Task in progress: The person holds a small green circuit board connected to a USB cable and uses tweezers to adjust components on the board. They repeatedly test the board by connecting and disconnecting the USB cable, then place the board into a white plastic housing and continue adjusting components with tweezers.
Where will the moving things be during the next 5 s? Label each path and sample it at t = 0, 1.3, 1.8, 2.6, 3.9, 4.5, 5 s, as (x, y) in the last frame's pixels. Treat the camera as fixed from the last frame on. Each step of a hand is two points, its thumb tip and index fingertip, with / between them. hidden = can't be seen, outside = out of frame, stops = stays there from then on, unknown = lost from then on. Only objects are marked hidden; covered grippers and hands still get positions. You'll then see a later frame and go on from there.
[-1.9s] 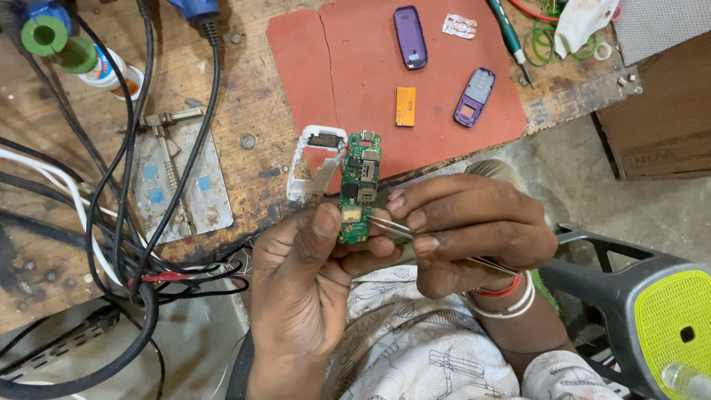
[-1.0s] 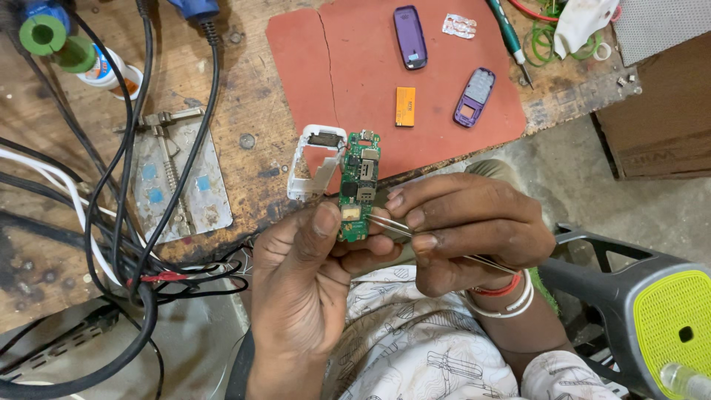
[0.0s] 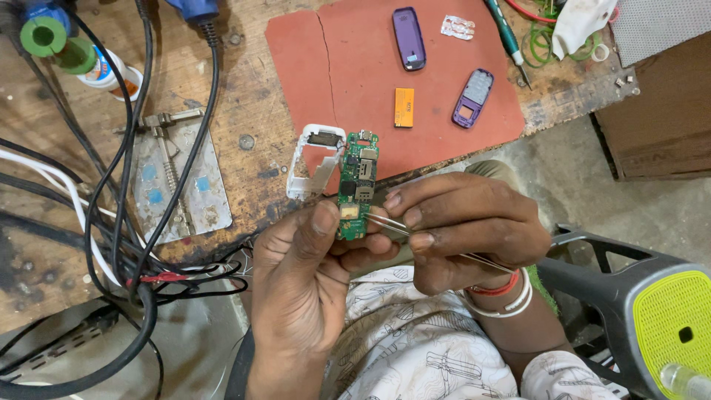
right hand: (408, 241)/(425, 234) (411, 265)/(425, 238) (407, 239)/(422, 236) (403, 236)/(421, 234) (408, 246)/(424, 236) (408, 234)/(423, 235) (403, 244)/(420, 233)

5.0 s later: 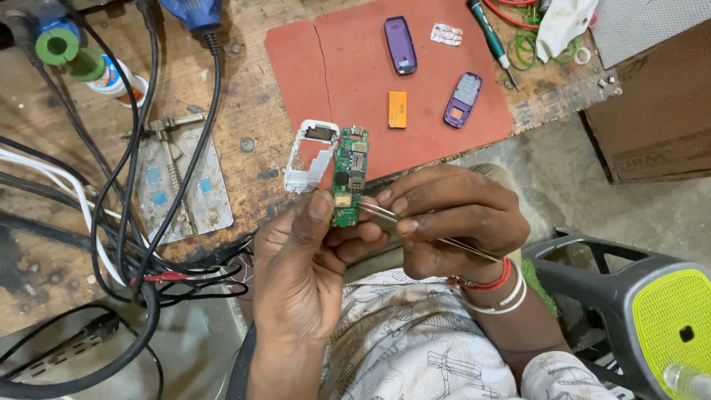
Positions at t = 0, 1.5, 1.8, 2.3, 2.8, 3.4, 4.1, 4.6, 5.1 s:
small green circuit board: (350, 176) (340, 167) (309, 147) (333, 137) (340, 137) (325, 131) (346, 133) stops
white plastic phone housing: (311, 157) (303, 151) (279, 138) (304, 127) (313, 124) (300, 125) (351, 147) (362, 151) (363, 137)
metal tweezers: (429, 231) (419, 223) (432, 165) (499, 93) (499, 85) (498, 87) (499, 87) (496, 72) (485, 69)
left hand: (311, 202)/(345, 203) (306, 191)/(337, 193) (288, 167)/(306, 163) (324, 149)/(327, 145) (330, 148)/(329, 144) (316, 147)/(312, 140) (341, 168)/(330, 148) (331, 158)/(309, 136) (336, 161)/(307, 142)
right hand: (394, 236)/(409, 224) (394, 206)/(404, 210) (408, 145)/(420, 141) (488, 83)/(502, 77) (493, 77)/(500, 67) (490, 80)/(498, 70) (492, 82)/(499, 70) (484, 81)/(490, 56) (474, 85)/(482, 63)

